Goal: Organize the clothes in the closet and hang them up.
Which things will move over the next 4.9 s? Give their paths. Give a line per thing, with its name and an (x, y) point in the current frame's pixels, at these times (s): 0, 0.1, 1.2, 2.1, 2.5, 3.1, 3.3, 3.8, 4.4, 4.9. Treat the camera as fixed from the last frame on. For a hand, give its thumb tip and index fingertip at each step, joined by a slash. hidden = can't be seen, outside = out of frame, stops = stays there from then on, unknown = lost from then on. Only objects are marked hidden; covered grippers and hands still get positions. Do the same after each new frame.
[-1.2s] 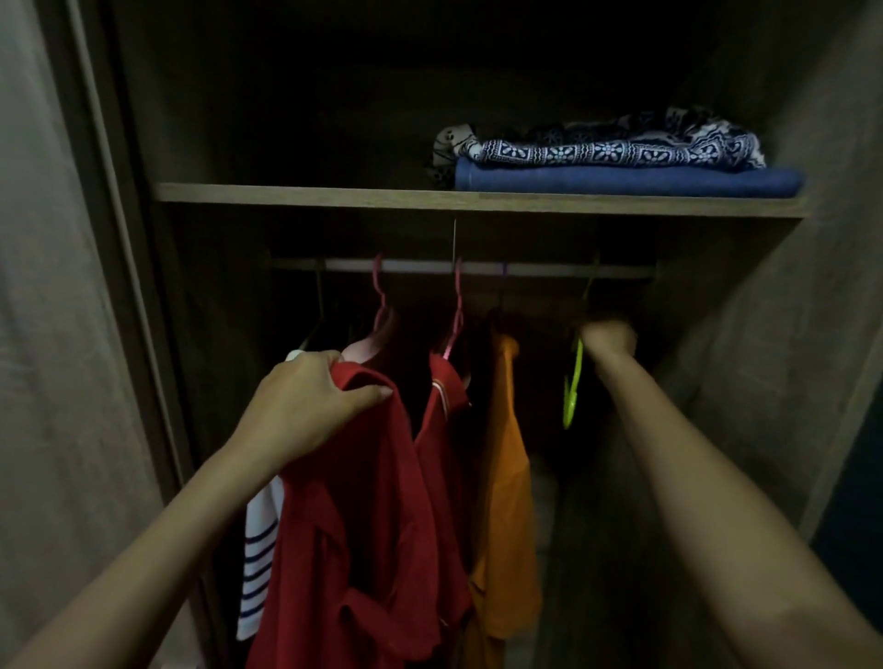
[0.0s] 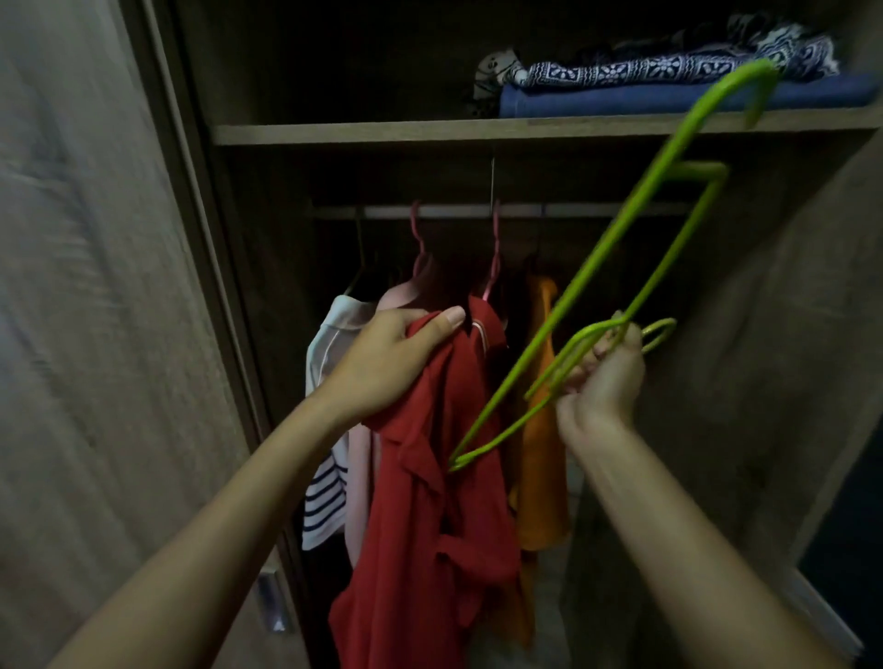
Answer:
red polo shirt with yellow-striped collar: (421, 503) (419, 499) (491, 552) (508, 547) (576, 541) (638, 538) (661, 554) (657, 455) (601, 447) (609, 443)
lime green plastic hanger: (600, 324) (530, 346) (570, 371) (569, 370) (639, 333) (691, 333) (682, 358) (627, 250) (612, 259) (617, 251)
orange shirt: (541, 462) (541, 462) (541, 462) (541, 462) (541, 462) (541, 462) (591, 470) (563, 441) (521, 445) (544, 433)
left hand: (463, 307)/(432, 358) (452, 304)/(438, 351) (431, 375)/(430, 395) (484, 417)/(464, 434) (551, 409)/(536, 423) (659, 447)/(688, 433) (591, 405)/(638, 396) (544, 342)/(560, 313) (536, 346)/(553, 286) (528, 491)/(529, 434)
right hand: (614, 319)/(597, 352) (585, 337)/(571, 369) (568, 299)/(610, 352) (557, 296)/(586, 345) (590, 372)/(589, 389) (656, 393)/(642, 393) (670, 428)/(656, 414) (638, 300)/(630, 308) (622, 311)/(620, 306) (635, 519)/(618, 511)

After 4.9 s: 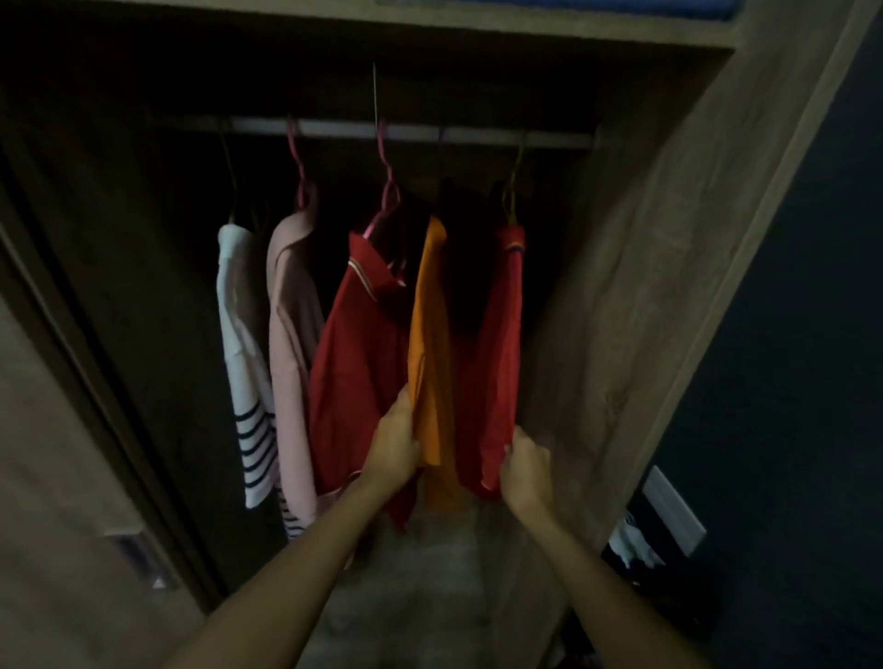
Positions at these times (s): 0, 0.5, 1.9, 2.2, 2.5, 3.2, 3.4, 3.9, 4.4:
orange shirt: (432, 372) (418, 385) (333, 397) (333, 397) (333, 397) hidden hidden hidden hidden
wooden sliding closet door: (62, 517) (62, 517) outside outside outside (172, 348) (258, 357) (380, 367) (410, 377)
left hand: (415, 429)/(419, 374) (392, 477)/(410, 443) (48, 466)/(18, 342) (79, 445)/(47, 335) (70, 373)/outside (328, 357)/(287, 255) (395, 355)/(360, 260) (497, 358)/(474, 269) (517, 355)/(493, 269)
right hand: (516, 448)/(503, 442) (496, 479)/(492, 471) (87, 522)/(159, 454) (110, 507)/(162, 434) (148, 470)/(203, 421) (351, 472)/(423, 420) (406, 476)/(478, 421) (487, 473)/(561, 419) (502, 473)/(576, 418)

